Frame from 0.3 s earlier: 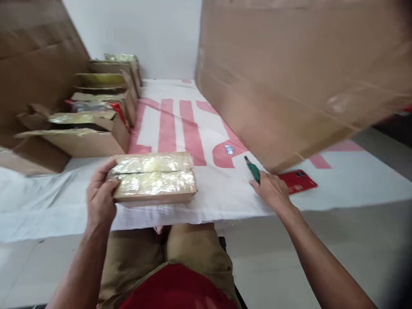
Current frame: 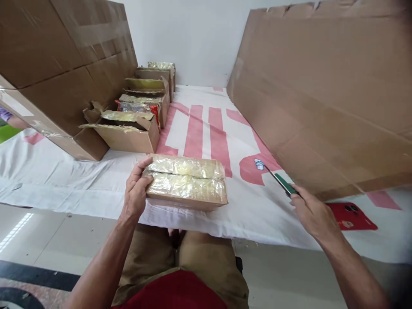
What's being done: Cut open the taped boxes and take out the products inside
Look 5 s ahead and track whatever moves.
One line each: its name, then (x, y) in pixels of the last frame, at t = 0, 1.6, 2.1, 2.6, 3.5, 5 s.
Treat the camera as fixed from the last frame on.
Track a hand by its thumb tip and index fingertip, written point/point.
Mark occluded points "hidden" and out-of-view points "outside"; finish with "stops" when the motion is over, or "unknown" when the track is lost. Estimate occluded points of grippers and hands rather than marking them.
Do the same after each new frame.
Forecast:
small cardboard box with yellowish tape: (185, 182) (184, 184) (185, 184) (185, 185) (184, 185) (182, 196)
green utility knife: (285, 185) (236, 186) (232, 188) (241, 189) (260, 189) (276, 229)
left hand: (152, 175)/(151, 160) (151, 178)/(151, 160) (152, 178)/(151, 161) (153, 178)/(153, 160) (152, 178)/(151, 160) (140, 200)/(134, 192)
right hand: (295, 189)/(277, 184) (251, 189)/(256, 193) (251, 196)/(244, 191) (259, 192)/(257, 192) (267, 192)/(265, 191) (240, 216)/(228, 222)

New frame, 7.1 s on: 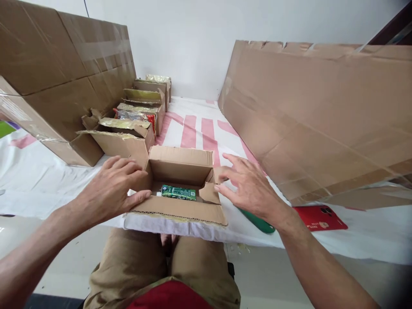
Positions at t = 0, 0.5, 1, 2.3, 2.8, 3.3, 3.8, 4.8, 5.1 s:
small cardboard box with yellowish tape: (179, 189) (179, 190) (179, 190) (184, 183) (184, 183) (184, 183) (184, 183) (185, 182) (142, 180)
green and white drink carton: (178, 193) (178, 193) (178, 193) (104, 232) (76, 225) (117, 174) (122, 158) (110, 157) (110, 157)
left hand: (152, 192)/(147, 181) (147, 199)/(145, 179) (146, 199)/(146, 178) (82, 234)/(104, 196) (55, 227)/(74, 215) (106, 162)/(108, 166) (117, 154)/(119, 158) (152, 194)/(151, 179) (100, 198)/(102, 194)
right hand: (216, 183)/(219, 185) (182, 205)/(201, 210) (216, 192)/(218, 199) (63, 244)/(95, 198) (53, 256)/(78, 201) (147, 234)/(141, 222) (155, 231)/(148, 230) (209, 206)/(218, 181) (172, 207)/(184, 176)

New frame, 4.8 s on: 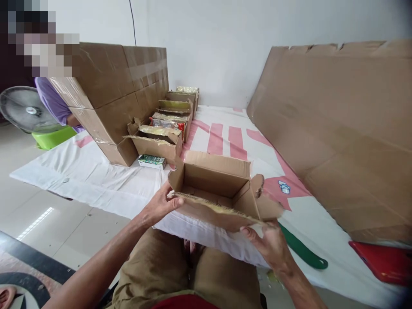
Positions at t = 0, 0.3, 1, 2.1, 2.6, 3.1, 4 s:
small cardboard box with yellowish tape: (216, 192) (175, 184) (146, 165) (138, 167) (142, 162) stops
left hand: (187, 200)/(183, 185) (140, 197)/(139, 193) (122, 169)/(125, 167) (154, 190)/(128, 178) (157, 183)/(136, 169) (153, 186)/(132, 175) (169, 210)/(169, 202)
right hand: (243, 222)/(252, 196) (204, 216)/(217, 186) (167, 194)/(174, 173) (167, 200)/(170, 180) (168, 199)/(169, 181) (170, 198)/(170, 180) (173, 198)/(171, 182)

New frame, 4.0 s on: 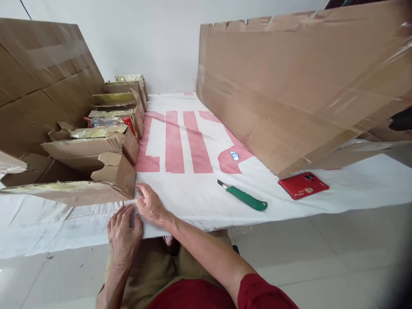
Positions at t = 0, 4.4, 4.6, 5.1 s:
green utility knife: (243, 197) (243, 197) (239, 195) (227, 181)
left hand: (136, 214)/(135, 206) (134, 224)/(136, 215) (133, 221)/(135, 214) (132, 221)/(136, 212)
right hand: (138, 200)/(131, 186) (264, 191)/(255, 188) (247, 195)/(244, 189) (229, 187)/(228, 183)

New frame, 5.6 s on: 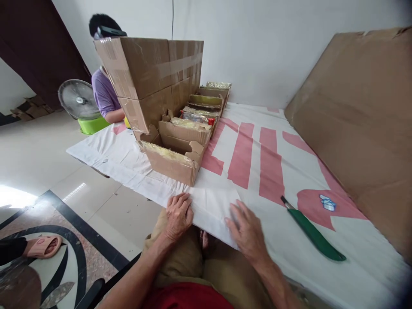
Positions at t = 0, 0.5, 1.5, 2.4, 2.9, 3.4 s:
left hand: (188, 206)/(193, 201) (187, 209)/(193, 205) (161, 203)/(160, 209) (162, 204)/(161, 211) (155, 200)/(155, 209) unknown
right hand: (230, 217)/(230, 206) (218, 220)/(216, 209) (218, 238)/(214, 220) stops

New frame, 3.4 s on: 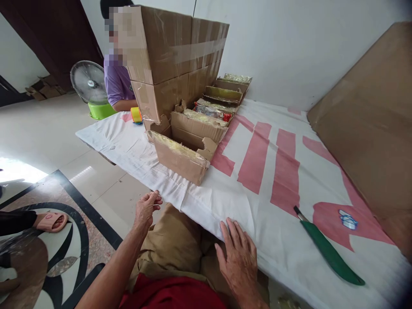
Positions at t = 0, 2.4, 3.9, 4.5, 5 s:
small blue and white packet: hidden (128, 171) (387, 260) (355, 234) (350, 231)
right hand: (222, 239)/(220, 221) (222, 235)/(222, 223) (392, 262)/(390, 269) (361, 237)/(356, 243) (350, 232)/(354, 239)

